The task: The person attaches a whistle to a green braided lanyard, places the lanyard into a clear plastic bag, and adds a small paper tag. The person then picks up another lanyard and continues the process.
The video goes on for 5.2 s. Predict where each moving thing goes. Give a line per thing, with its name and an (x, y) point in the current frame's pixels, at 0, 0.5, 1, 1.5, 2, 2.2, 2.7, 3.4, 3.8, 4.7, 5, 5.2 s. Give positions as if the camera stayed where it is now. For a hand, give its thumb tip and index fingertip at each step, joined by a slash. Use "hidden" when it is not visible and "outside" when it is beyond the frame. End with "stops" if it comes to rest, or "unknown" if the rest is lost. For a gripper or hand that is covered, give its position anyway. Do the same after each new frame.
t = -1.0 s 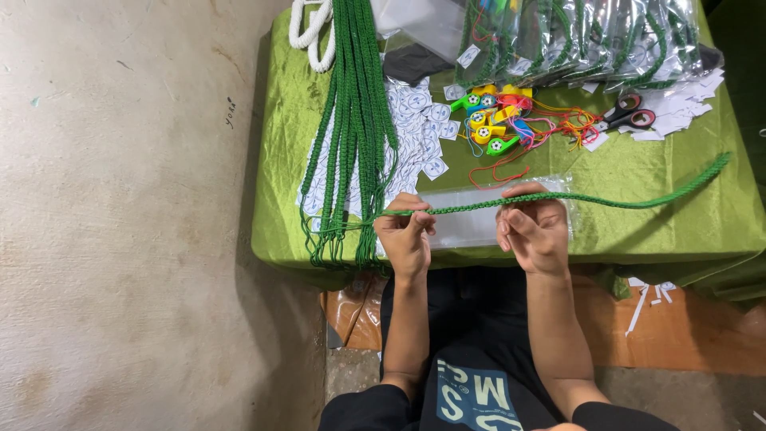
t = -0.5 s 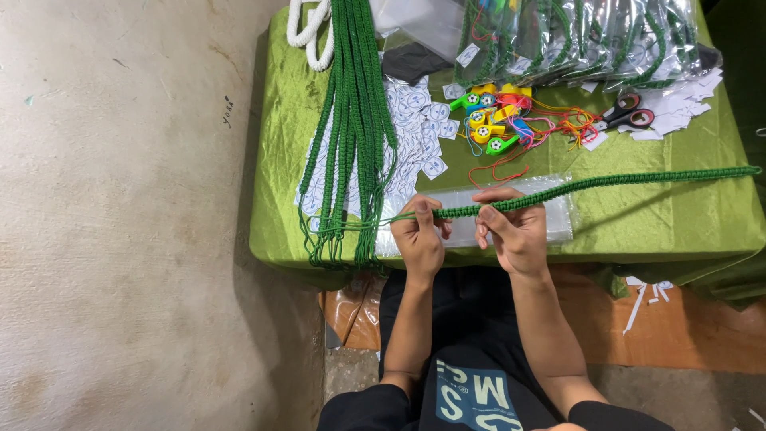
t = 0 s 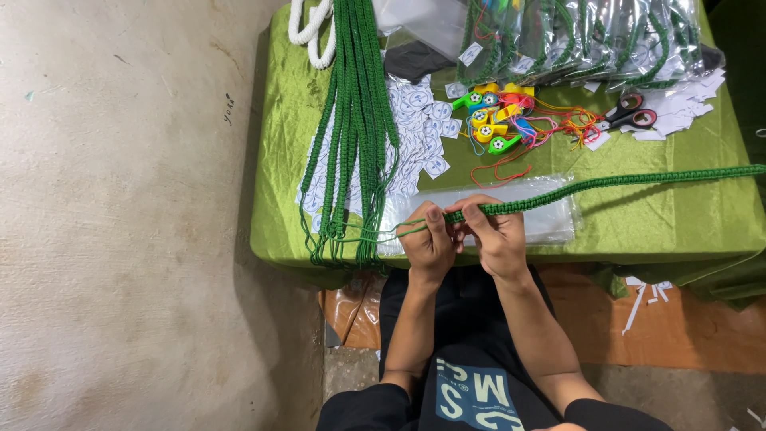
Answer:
green braided lanyard: (604, 182) (603, 187) (585, 190) (561, 199) (544, 201) (530, 203) (503, 206) (511, 208) (531, 199) (558, 199) (539, 204) (509, 203)
left hand: (435, 208)/(456, 237) (425, 206)/(447, 236) (432, 202)/(442, 236) (436, 204)/(446, 234) (432, 201)/(440, 229) (431, 198)/(442, 234) (437, 196)/(443, 232) (453, 198)/(464, 231) (390, 198)/(414, 222) (396, 201)/(420, 229) (447, 202)/(458, 234) (414, 199)/(429, 233)
right hand: (465, 205)/(451, 210) (470, 202)/(454, 209) (459, 209)/(455, 208) (468, 206)/(456, 206) (477, 201)/(467, 202) (480, 200)/(469, 200) (481, 198)/(469, 198) (465, 207)/(460, 206) (507, 191)/(492, 191) (485, 197)/(473, 197) (469, 203)/(458, 204) (490, 197)/(477, 195)

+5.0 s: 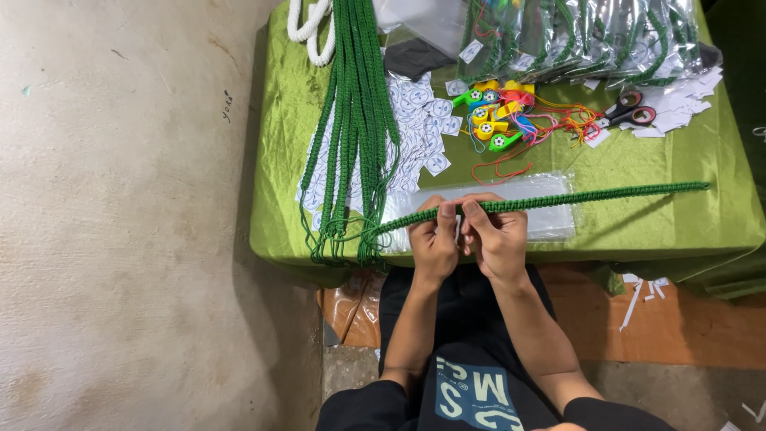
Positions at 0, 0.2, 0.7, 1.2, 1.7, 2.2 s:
green braided lanyard: (539, 202) (508, 202) (488, 205) (474, 207) (471, 211) (443, 217)
left hand: (447, 201)/(457, 233) (413, 198)/(428, 231) (448, 200)/(453, 232) (447, 199)/(453, 234) (452, 200)/(456, 234) (464, 206)/(464, 234)
right hand: (468, 202)/(457, 203) (490, 195)/(476, 194) (487, 197)/(474, 197) (490, 197)/(477, 196) (480, 201)/(467, 201) (483, 201)/(470, 203)

